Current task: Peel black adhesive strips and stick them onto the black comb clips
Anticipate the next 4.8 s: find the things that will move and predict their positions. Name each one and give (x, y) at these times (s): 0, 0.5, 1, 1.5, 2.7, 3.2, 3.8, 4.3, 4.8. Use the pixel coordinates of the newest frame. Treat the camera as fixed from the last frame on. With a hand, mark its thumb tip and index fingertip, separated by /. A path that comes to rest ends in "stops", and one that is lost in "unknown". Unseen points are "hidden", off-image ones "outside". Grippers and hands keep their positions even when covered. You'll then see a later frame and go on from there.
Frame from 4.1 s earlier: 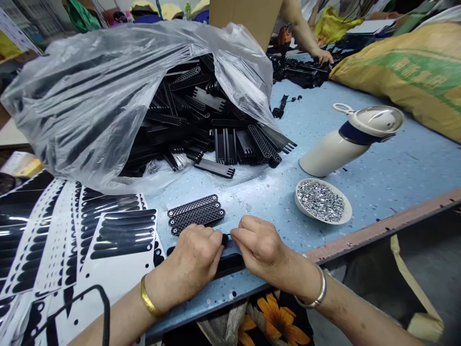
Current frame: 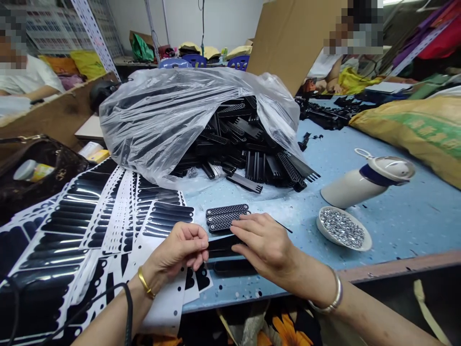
left hand: (214, 242)/(206, 248) (207, 247)/(206, 239) (207, 250)/(210, 245) (207, 250)/(209, 245) (212, 250)/(209, 245) (213, 243)/(210, 246) stops
right hand: (238, 240)/(230, 233) (241, 245)/(234, 244) (233, 247)/(230, 250) (231, 246)/(230, 251) (230, 247)/(232, 253) (230, 248)/(231, 252) (233, 248)/(227, 248) (234, 250)/(226, 245) (234, 252)/(228, 247)

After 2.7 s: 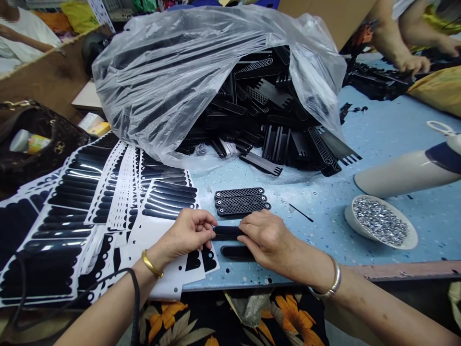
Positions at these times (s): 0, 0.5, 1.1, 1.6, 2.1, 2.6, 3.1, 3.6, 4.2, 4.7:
black comb clip: (236, 233) (235, 233) (234, 234) (234, 234) (235, 234) (239, 234) (240, 235) (240, 230) (241, 227) (256, 236)
black adhesive strip: (235, 232) (234, 232) (234, 233) (233, 233) (234, 233) (239, 232) (240, 234) (240, 229) (241, 226) (256, 235)
white backing sheet with black strips: (156, 238) (156, 238) (156, 238) (156, 238) (156, 238) (156, 238) (156, 238) (156, 238) (156, 238) (157, 251)
left hand: (220, 235)/(217, 229) (222, 228)/(218, 230) (223, 227)/(217, 231) (223, 228)/(217, 231) (223, 228)/(217, 232) (225, 229)/(217, 233) (225, 234)/(220, 239) (229, 239)/(222, 242) (228, 239)/(243, 236) (159, 217)/(155, 193)
right hand: (241, 233)/(242, 240) (241, 234)/(241, 238) (245, 235)/(237, 234) (245, 236)/(236, 230) (245, 239)/(238, 233) (295, 220)/(284, 221) (255, 229)/(263, 233) (282, 229)/(268, 221) (270, 218)/(270, 231) (240, 254)/(229, 253)

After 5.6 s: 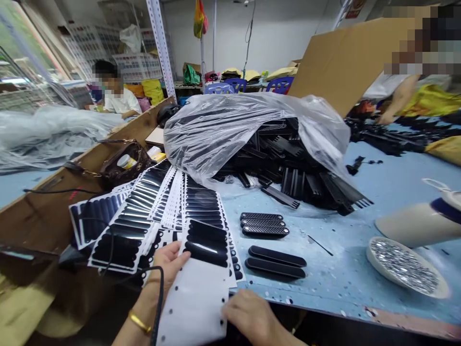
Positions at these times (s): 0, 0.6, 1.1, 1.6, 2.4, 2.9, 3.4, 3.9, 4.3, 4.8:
white backing sheet with black strips: (197, 284) (213, 297) (189, 258) (195, 236) (199, 219) stops
black adhesive strip: hidden (212, 241) (275, 239) (276, 239) (278, 238) (278, 229) (271, 232) (283, 228) (274, 235) (266, 234)
left hand: (196, 251)/(192, 249) (222, 263)/(218, 275) (172, 217)/(169, 214) (170, 189)/(166, 181) (265, 229)/(253, 236) (261, 227)/(249, 231) (261, 227)/(249, 230) (247, 233)/(247, 233) stops
right hand: outside/(217, 314) (216, 257)/(217, 267) (294, 240)/(292, 236) unknown

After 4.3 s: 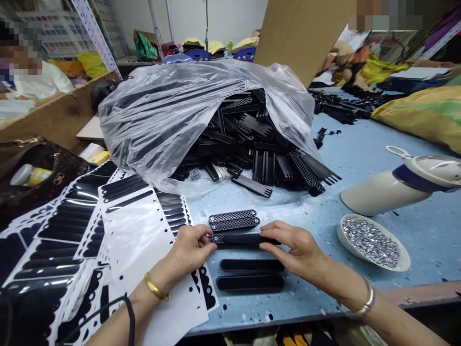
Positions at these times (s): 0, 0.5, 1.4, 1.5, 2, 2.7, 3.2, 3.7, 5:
black adhesive strip: (245, 238) (236, 239) (234, 238) (234, 237) (234, 239) (234, 237) (234, 238) (235, 240) (238, 244)
left hand: (212, 244)/(215, 240) (213, 245)/(216, 239) (214, 245)/(216, 240) (214, 245)/(216, 240) (214, 245)/(216, 241) (214, 244)/(216, 239) (219, 237)/(214, 239) (220, 238)/(214, 241) (222, 242)/(215, 247)
right hand: (264, 241)/(257, 240) (252, 240)/(247, 238) (252, 238)/(248, 241) (253, 238)/(249, 241) (251, 240)/(246, 239) (250, 240)/(248, 243) (250, 241)/(248, 243) (250, 241)/(244, 238) (251, 246)/(248, 245)

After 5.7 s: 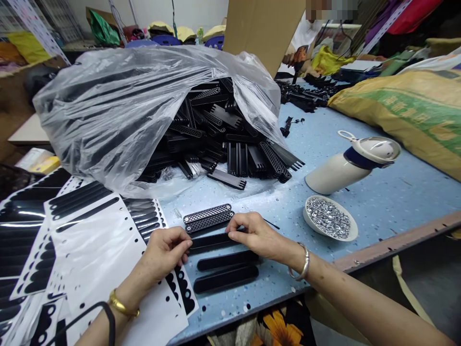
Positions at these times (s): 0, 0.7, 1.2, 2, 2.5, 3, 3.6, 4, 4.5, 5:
black adhesive strip: (212, 241) (212, 241) (211, 241) (217, 241) (226, 241) (226, 240) (227, 239) (227, 238) (227, 236) (230, 231)
black comb clip: (212, 244) (211, 244) (211, 244) (217, 244) (226, 243) (226, 242) (227, 241) (227, 240) (227, 238) (230, 233)
left hand: (196, 243)/(190, 248) (195, 243)/(191, 248) (194, 242)/(191, 247) (191, 240)/(192, 245) (219, 241)/(225, 247) (221, 244)/(233, 239) (217, 241)/(230, 246) (217, 242)/(228, 247) (218, 240)/(232, 235) (215, 251)/(236, 231)
right hand: (231, 234)/(230, 239) (228, 234)/(229, 234) (229, 234)/(230, 234) (243, 242)/(239, 231) (242, 239)/(233, 239) (242, 238)/(235, 240) (237, 240)/(228, 236) (236, 240)/(229, 242) (240, 236)/(237, 223) (225, 234)/(228, 214)

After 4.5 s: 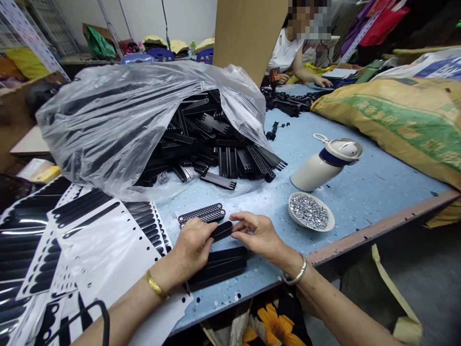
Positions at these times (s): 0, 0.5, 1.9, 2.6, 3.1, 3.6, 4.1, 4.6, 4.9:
thin black pick tool: (257, 219) (257, 219) (257, 219) (257, 219) (257, 219) (257, 219) (254, 217) (258, 216) (250, 239)
black adhesive strip: (218, 232) (217, 224) (195, 266) (193, 282) (200, 270) (210, 234) (212, 241) stops
black comb clip: (218, 234) (217, 226) (195, 267) (194, 283) (200, 271) (210, 237) (212, 244) (213, 240) (212, 240)
left hand: (210, 235)/(222, 230) (205, 242)/(220, 222) (222, 288)/(208, 248) (206, 274)/(213, 265) (208, 285)/(205, 244) (195, 231)/(199, 239) (197, 240)/(206, 240) (226, 242)/(238, 231) (229, 239)/(234, 238)
right hand: (231, 232)/(228, 220) (213, 227)/(217, 211) (190, 254)/(189, 251) (204, 233)/(193, 230) (201, 228)/(204, 229) (225, 226)/(235, 244) (258, 217)/(253, 218) (260, 219)/(256, 225) (255, 239)/(251, 250)

